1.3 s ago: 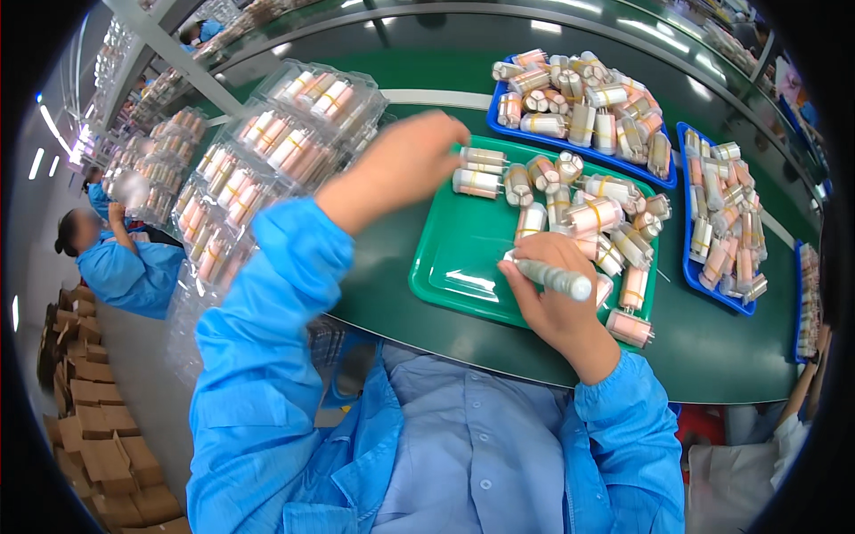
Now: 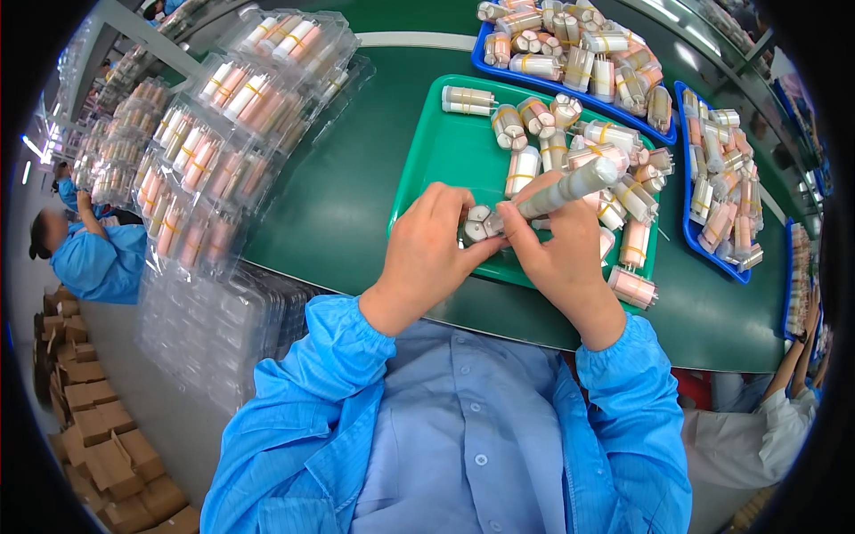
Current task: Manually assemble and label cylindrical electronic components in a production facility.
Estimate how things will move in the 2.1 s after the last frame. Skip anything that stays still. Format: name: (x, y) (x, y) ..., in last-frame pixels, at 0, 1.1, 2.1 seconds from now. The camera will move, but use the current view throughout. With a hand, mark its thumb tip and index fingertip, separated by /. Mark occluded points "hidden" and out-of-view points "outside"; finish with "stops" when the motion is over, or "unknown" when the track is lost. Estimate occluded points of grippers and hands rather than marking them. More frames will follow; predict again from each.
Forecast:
rubber-banded bundle of cylindrical components: (478, 223) (481, 217) (342, 147)
gray-white marker pen: (558, 192) (572, 183) (587, 216)
left hand: (494, 241)/(471, 205) (483, 240)/(483, 171) (457, 106)/(468, 73)
right hand: (498, 213)/(516, 209) (510, 195)/(522, 191) (512, 209)/(531, 199)

